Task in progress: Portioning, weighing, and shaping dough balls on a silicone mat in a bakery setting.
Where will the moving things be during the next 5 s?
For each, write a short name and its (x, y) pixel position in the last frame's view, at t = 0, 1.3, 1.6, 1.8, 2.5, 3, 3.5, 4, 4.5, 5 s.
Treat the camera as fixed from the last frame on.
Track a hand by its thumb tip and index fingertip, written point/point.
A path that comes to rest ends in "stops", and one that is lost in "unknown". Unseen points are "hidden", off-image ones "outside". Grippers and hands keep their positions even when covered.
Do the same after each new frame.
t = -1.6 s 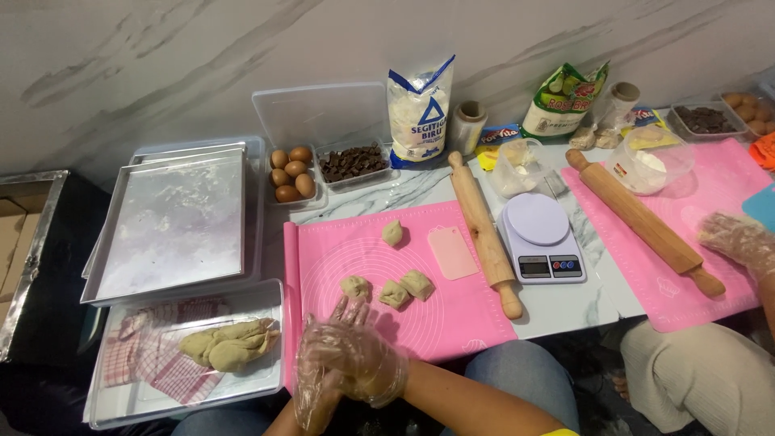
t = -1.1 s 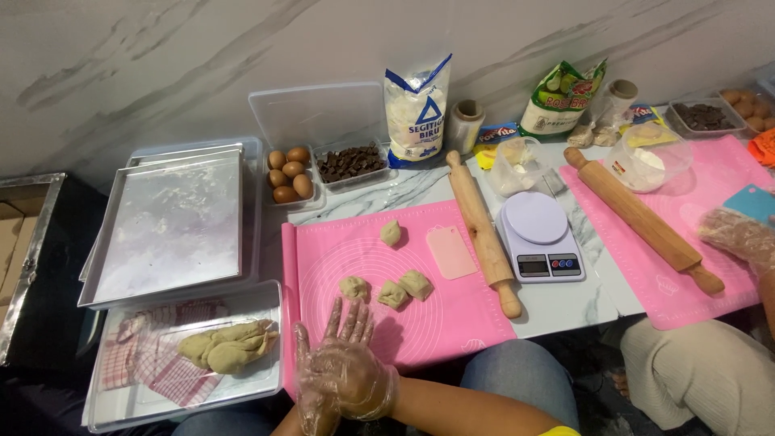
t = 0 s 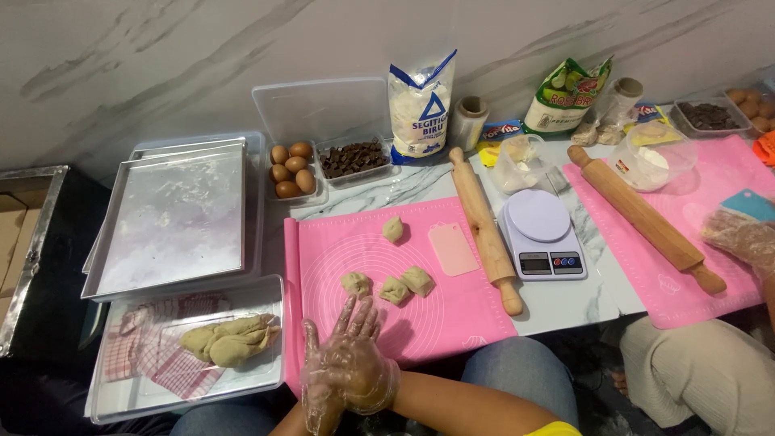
left hand: (339, 404)/(305, 395) (329, 331)/(325, 322) (324, 361)/(318, 330) (333, 352)/(328, 329) (319, 337)/(325, 323) (344, 329)/(334, 338) (328, 350)/(330, 311) (331, 340)/(327, 336) (313, 320)/(341, 306) (354, 337)/(318, 356)
right hand: (337, 371)/(353, 337) (319, 351)/(322, 314) (330, 343)/(335, 309) (336, 338)/(343, 307) (342, 332)/(351, 304) (322, 356)/(323, 319) (330, 351)/(339, 314) (326, 352)/(343, 315) (333, 343)/(347, 312) (380, 357)/(326, 339)

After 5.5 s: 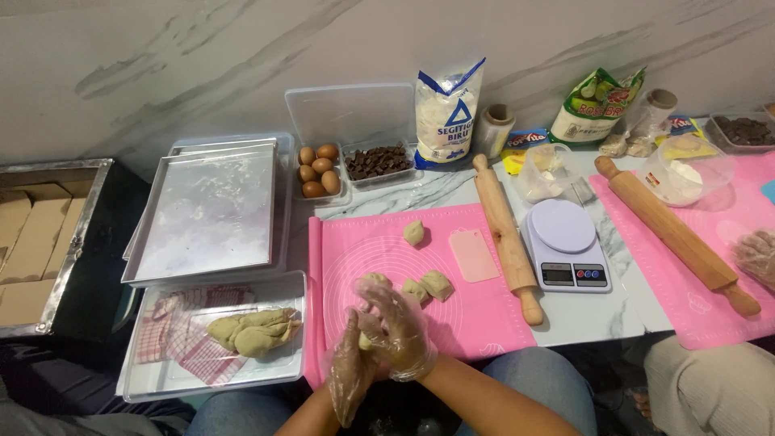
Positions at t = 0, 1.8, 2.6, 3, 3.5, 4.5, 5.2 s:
small pale dough ball: (367, 339) (365, 335) (364, 343) (391, 303) (421, 262) (492, 231) (477, 263)
left hand: (356, 317)/(384, 310) (351, 307)/(382, 302) (357, 311)/(320, 311) (376, 311)/(358, 309) (332, 309)/(373, 289) (324, 304)/(359, 286) (327, 303)/(360, 284)
right hand: (360, 312)/(361, 290) (361, 324)/(368, 300) (356, 337)/(361, 296) (371, 325)/(365, 303) (435, 253)/(437, 229) (515, 219)/(501, 204) (505, 239)/(472, 253)

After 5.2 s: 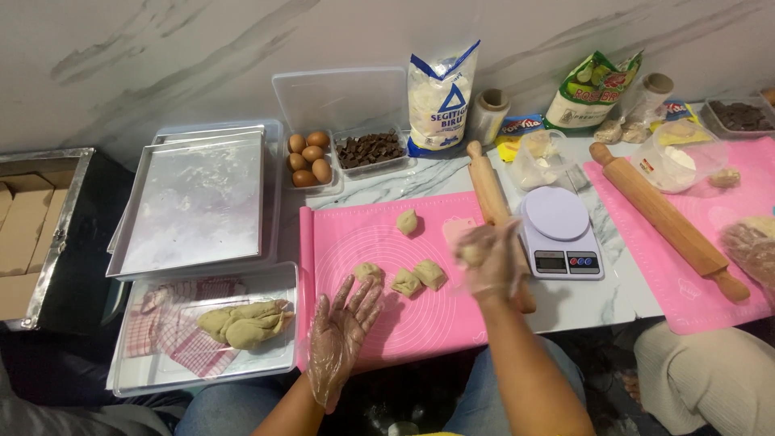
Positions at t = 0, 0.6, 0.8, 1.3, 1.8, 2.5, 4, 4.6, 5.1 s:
small pale dough ball: (472, 252) (432, 265) (418, 270) (383, 282) (371, 294) (449, 261) (358, 330) (375, 316) (365, 336)
left hand: (321, 294)/(354, 274) (345, 300)/(381, 305) (321, 328)/(365, 328) (333, 290)/(372, 278) (339, 288)/(373, 272) (323, 285)/(354, 267) (401, 294)/(431, 294) (330, 293)/(348, 301) (342, 381)/(330, 321)
right hand: (500, 227)/(467, 242) (349, 333)/(334, 310) (400, 307)/(366, 309) (417, 264)/(378, 260) (363, 310)/(360, 275) (459, 226)/(446, 248) (354, 321)/(350, 283) (374, 344)/(344, 290) (430, 321)/(348, 290)

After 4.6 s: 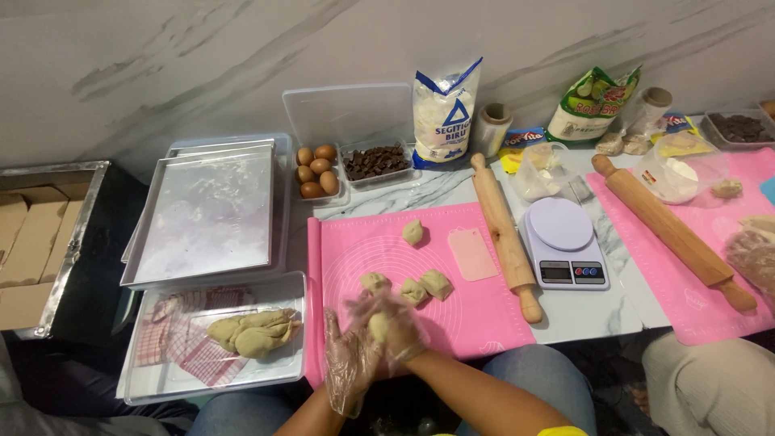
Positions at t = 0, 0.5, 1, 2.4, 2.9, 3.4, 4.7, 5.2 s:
small pale dough ball: (380, 326) (371, 346) (375, 327) (353, 334) hidden hidden (363, 341) (372, 336)
left hand: (336, 304)/(353, 311) (348, 391)/(336, 330) (342, 361)/(352, 303) (334, 296)/(375, 284) (329, 303)/(360, 275) (343, 325)/(348, 291) (345, 364)/(362, 354) (354, 319)/(343, 332)
right hand: (379, 354)/(350, 300) (435, 331)/(354, 300) (363, 339)/(380, 300) (385, 313)/(381, 278) (377, 340)/(364, 330) (338, 328)/(341, 294) (350, 341)/(344, 300) (360, 337)/(346, 296)

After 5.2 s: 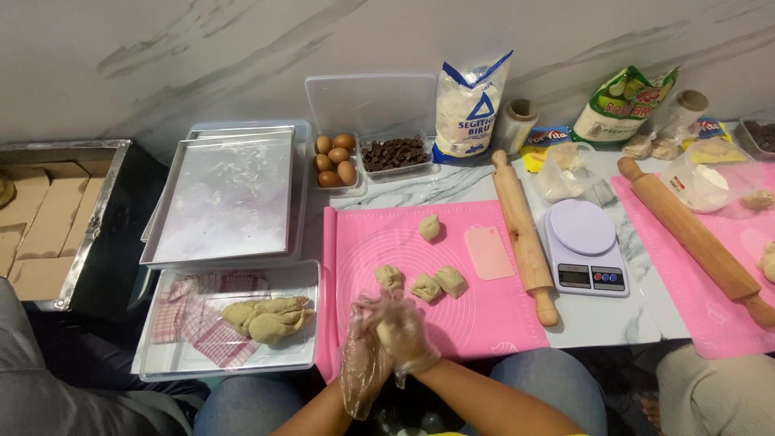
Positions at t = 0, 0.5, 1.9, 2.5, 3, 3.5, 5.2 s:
small pale dough ball: (387, 331) (385, 317) (362, 377) hidden hidden hidden hidden
left hand: (369, 312)/(357, 324) (377, 318)/(367, 298) (319, 362)/(339, 308) (363, 334)/(361, 324) (444, 306)/(446, 295) (370, 311)/(386, 309) (365, 312)/(368, 295)
right hand: (377, 332)/(366, 289) (391, 328)/(383, 295) (401, 327)/(393, 281) (399, 341)/(409, 317) (347, 325)/(337, 316) (392, 325)/(382, 303) (385, 334)/(391, 310)

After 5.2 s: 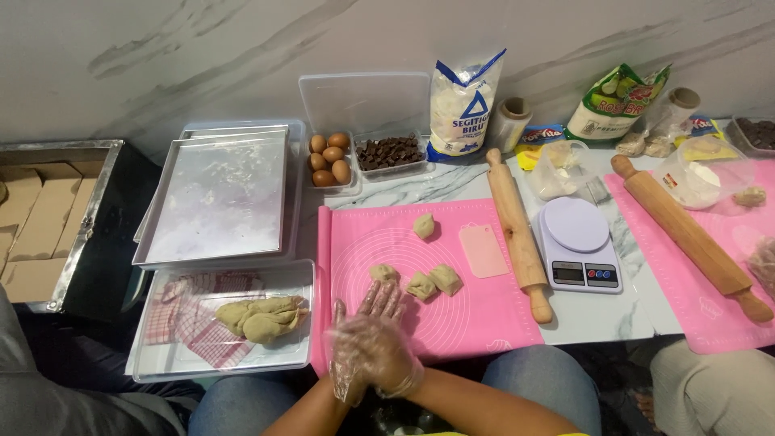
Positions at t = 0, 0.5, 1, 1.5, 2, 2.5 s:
small pale dough ball: hidden (380, 332) (373, 329) (365, 326) (370, 318) (374, 311)
left hand: (360, 311)/(363, 295) (357, 319)/(384, 293) (337, 320)/(355, 283) (359, 308)/(368, 297) (336, 326)/(347, 307) (337, 291)/(359, 272)
right hand: (381, 333)/(387, 309) (385, 308)/(404, 273) (376, 349)/(374, 323) (394, 321)/(397, 296) (399, 323)/(402, 298) (369, 307)/(363, 291)

